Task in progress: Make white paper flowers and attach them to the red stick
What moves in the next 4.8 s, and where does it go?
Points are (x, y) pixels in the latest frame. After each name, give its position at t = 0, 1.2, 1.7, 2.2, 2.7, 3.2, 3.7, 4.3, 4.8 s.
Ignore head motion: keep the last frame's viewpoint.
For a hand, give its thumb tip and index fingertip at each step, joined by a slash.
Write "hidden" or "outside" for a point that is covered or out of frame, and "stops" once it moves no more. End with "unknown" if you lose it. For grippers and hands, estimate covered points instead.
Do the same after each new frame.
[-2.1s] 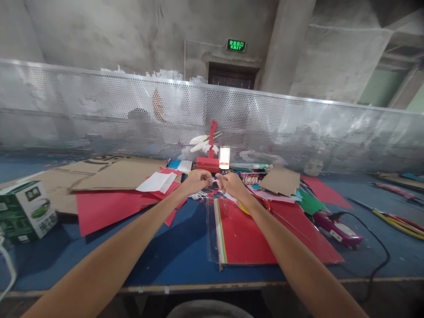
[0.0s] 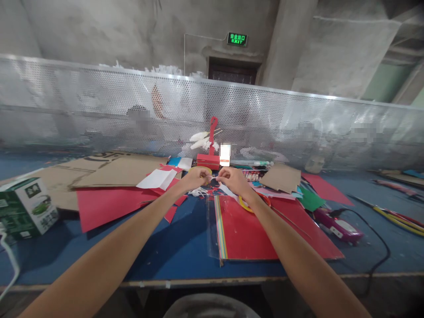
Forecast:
white paper strip: (227, 191) (227, 191) (227, 191) (227, 191) (226, 188) (231, 189) (220, 177) (215, 178) (217, 175)
left hand: (212, 179)/(210, 181) (212, 180)/(211, 183) (211, 178)/(210, 181) (210, 179)/(210, 181) (196, 187)/(194, 184) (201, 178)/(199, 179) (220, 178)/(219, 178) (219, 176)/(214, 178) (220, 176)/(215, 179)
right hand: (216, 178)/(217, 179) (214, 180)/(214, 180) (218, 175)/(219, 182) (218, 173)/(223, 188) (228, 192)/(227, 187) (226, 182)/(223, 177) (222, 171)/(223, 172) (218, 176)/(218, 171) (218, 175)/(219, 175)

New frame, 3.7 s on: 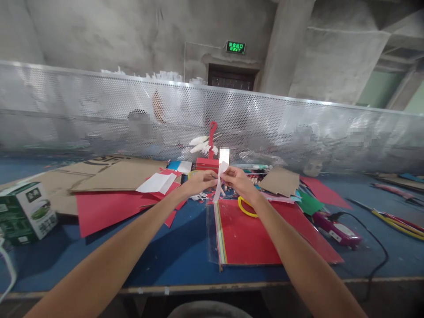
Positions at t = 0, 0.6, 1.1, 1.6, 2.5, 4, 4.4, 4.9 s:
white paper strip: (219, 181) (214, 182) (216, 180) (217, 181) (216, 180) (217, 183) (213, 184) (214, 188)
left hand: (220, 182)/(219, 182) (218, 180)/(213, 182) (219, 180)/(214, 183) (220, 181)/(215, 183) (220, 180)/(211, 184) (213, 180)/(211, 173) (215, 188)/(214, 186) (216, 186)/(210, 189)
right hand: (221, 176)/(223, 176) (218, 180)/(217, 175) (217, 179)/(218, 179) (218, 178)/(219, 178) (217, 180)/(218, 178) (216, 183)/(218, 179) (215, 187)/(216, 183) (216, 193)/(215, 186)

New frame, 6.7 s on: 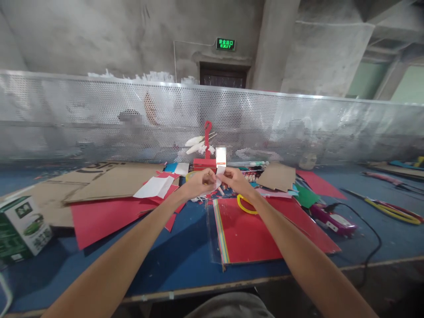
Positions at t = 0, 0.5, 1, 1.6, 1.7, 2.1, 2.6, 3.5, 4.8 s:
white paper strip: (218, 178) (218, 177) (208, 183) (212, 185) (212, 187) (212, 187) (215, 186) (214, 186) (212, 182)
left hand: (217, 188)/(214, 182) (216, 184)/(217, 183) (213, 177)/(208, 175) (206, 180)/(211, 177) (205, 182)/(211, 178) (206, 185)/(211, 182) (209, 185)/(213, 181) (210, 186)/(210, 187) (214, 184)/(209, 187)
right hand: (218, 176)/(218, 179) (216, 183)/(215, 177) (213, 180)/(212, 172) (213, 186)/(213, 180) (214, 187)/(213, 180) (214, 187)/(213, 182) (215, 185)/(214, 179) (212, 193)/(208, 179) (213, 182)/(213, 183)

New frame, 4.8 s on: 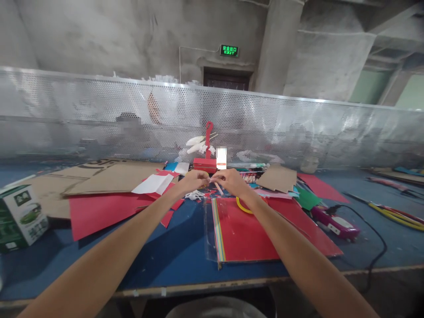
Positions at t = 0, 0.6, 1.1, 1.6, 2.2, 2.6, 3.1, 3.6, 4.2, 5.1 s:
right hand: (212, 179)/(212, 181) (213, 179)/(213, 182) (212, 178)/(213, 179) (214, 170)/(221, 185) (215, 172)/(218, 182) (213, 176)/(215, 179) (213, 174)/(218, 186) (212, 181)/(211, 181) (214, 177)/(212, 177) (215, 175)/(217, 184)

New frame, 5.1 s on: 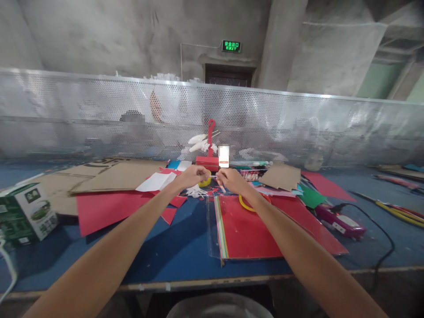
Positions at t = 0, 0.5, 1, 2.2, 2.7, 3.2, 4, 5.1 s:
white paper sheet: (156, 182) (156, 182) (156, 182) (162, 183) (164, 182) (161, 174) (208, 177) (210, 173)
left hand: (209, 176)/(207, 179) (202, 182)/(200, 183) unknown
right hand: (218, 173)/(220, 182) (216, 175)/(221, 186) (217, 177)/(222, 186) (217, 181)/(223, 189) (218, 182)/(224, 190) (216, 181)/(222, 188) (217, 168)/(215, 166) (226, 160)/(222, 166)

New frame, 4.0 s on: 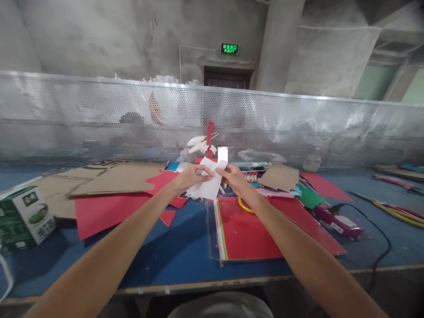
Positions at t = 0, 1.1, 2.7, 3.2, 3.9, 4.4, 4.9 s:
white paper sheet: (207, 179) (208, 175) (190, 159) (184, 151) stops
yellow-handled scissors: (243, 203) (243, 203) (232, 171) (228, 174) (222, 178) stops
left hand: (214, 177)/(213, 177) (214, 181)/(219, 180) (200, 166)/(199, 156) (193, 159)/(190, 148) (197, 161)/(196, 150) stops
right hand: (215, 169)/(214, 168) (225, 162)/(221, 168) (227, 173)/(228, 175) unknown

